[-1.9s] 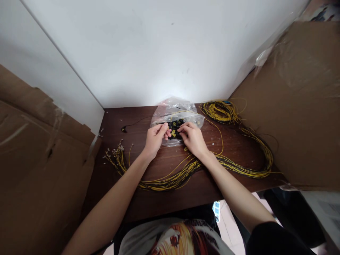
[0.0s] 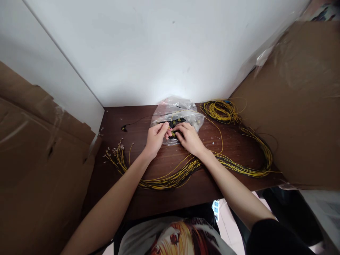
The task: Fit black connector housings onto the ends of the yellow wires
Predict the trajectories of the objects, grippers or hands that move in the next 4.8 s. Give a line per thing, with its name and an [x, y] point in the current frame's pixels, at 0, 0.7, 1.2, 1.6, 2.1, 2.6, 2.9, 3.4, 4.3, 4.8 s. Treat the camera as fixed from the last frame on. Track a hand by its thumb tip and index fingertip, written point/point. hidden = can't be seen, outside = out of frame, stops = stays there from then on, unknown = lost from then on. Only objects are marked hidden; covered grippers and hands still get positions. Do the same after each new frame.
single yellow wire: [211, 122] [211, 122] [211, 122] [211, 121] [211, 121] [211, 121] [211, 122] [211, 121] [219, 128] [218, 127]
left hand: [170, 122]/[172, 131] [170, 123]/[172, 131] [169, 123]/[172, 131] [170, 123]/[171, 129] [171, 125]/[172, 133] [173, 125]/[174, 133] [173, 125]/[174, 132] [173, 125]/[175, 132] [175, 132]/[175, 127] [175, 132]/[176, 128]
right hand: [177, 133]/[172, 131] [178, 132]/[174, 130] [179, 130]/[175, 128] [178, 131]/[172, 131] [176, 132]/[175, 133] [179, 130]/[175, 127] [179, 129]/[174, 129] [181, 128]/[179, 128] [178, 129]/[180, 126] [176, 131]/[178, 129]

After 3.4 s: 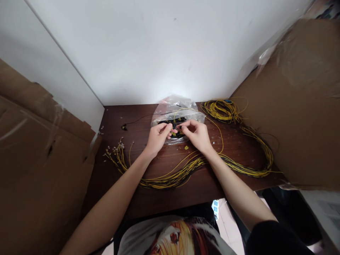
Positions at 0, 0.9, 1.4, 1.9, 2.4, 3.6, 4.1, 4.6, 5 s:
single yellow wire: [212, 120] [220, 128] [219, 126] [220, 126] [222, 127] stops
left hand: [174, 125]/[175, 131] [176, 131]/[176, 127] [175, 131]/[176, 127] [176, 131]/[175, 127] [177, 133]/[175, 131] stops
right hand: [182, 127]/[179, 128] [178, 128]/[181, 125] [176, 130]/[178, 128] [178, 129]/[179, 127] [176, 131]/[176, 129] stops

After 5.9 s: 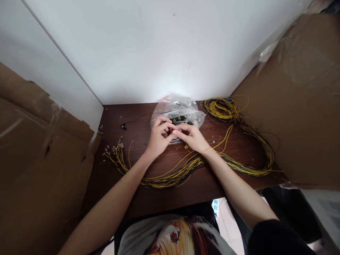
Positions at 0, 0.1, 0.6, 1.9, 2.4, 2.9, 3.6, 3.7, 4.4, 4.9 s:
single yellow wire: [228, 130] [229, 130] [230, 130] [233, 131] [235, 134] [233, 131] [230, 130] [228, 129] [229, 130] [233, 133]

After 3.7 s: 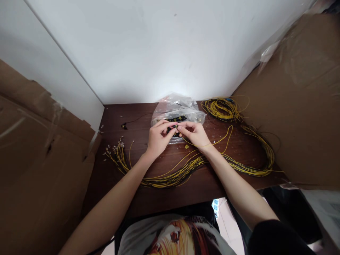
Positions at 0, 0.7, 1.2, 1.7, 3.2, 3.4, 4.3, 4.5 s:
single yellow wire: [229, 129] [230, 130] [234, 133] [235, 134] [233, 132] [233, 131] [229, 131] [229, 131]
left hand: [175, 129]/[179, 124] [177, 131]/[180, 127] [176, 131]/[180, 128] [177, 132]/[180, 129] [173, 130]/[173, 126] [173, 130]/[173, 127] stops

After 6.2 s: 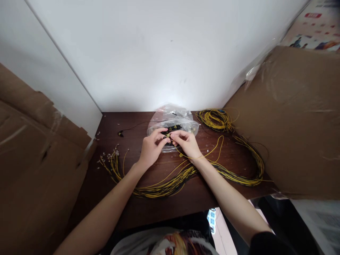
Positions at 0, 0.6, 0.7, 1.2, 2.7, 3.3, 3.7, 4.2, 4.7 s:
single yellow wire: [219, 139] [216, 139] [216, 139] [213, 139] [218, 139] [220, 137] [224, 139] [210, 138] [207, 98]
black connector housing: [168, 136] [167, 135] [167, 135] [167, 136] [169, 137] [169, 140] [167, 142] [142, 123] [100, 101]
left hand: [169, 139]/[168, 132] [166, 135]/[166, 135] [167, 136]/[167, 135] [166, 136]/[166, 135] [168, 139]/[167, 137] [168, 143]/[172, 136] [168, 148]/[171, 144] [145, 127]/[143, 120] [109, 104]/[99, 103]
right hand: [171, 135]/[170, 136] [170, 135]/[169, 136] [170, 136]/[169, 136] [169, 137]/[169, 137] [170, 136]/[167, 134] [170, 140]/[169, 135] [169, 142]/[168, 136] [193, 141]/[192, 148] [297, 101]/[291, 95]

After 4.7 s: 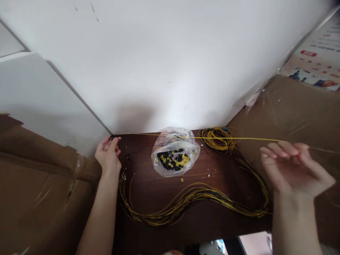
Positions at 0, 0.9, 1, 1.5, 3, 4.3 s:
single yellow wire: [205, 138] [181, 141] [181, 142] [181, 141] [175, 144] [175, 144]
black connector housing: [112, 137] [131, 158] stops
left hand: [120, 138]/[112, 136] [133, 159]/[131, 154] [132, 160]/[130, 154] [132, 158]/[130, 151] [133, 179]/[133, 171] [146, 173]/[147, 176]
right hand: [292, 151]/[284, 145] [230, 155]/[221, 148] [229, 155]/[222, 148] [210, 147]/[204, 144] [181, 165]/[178, 162] [174, 182]/[170, 182]

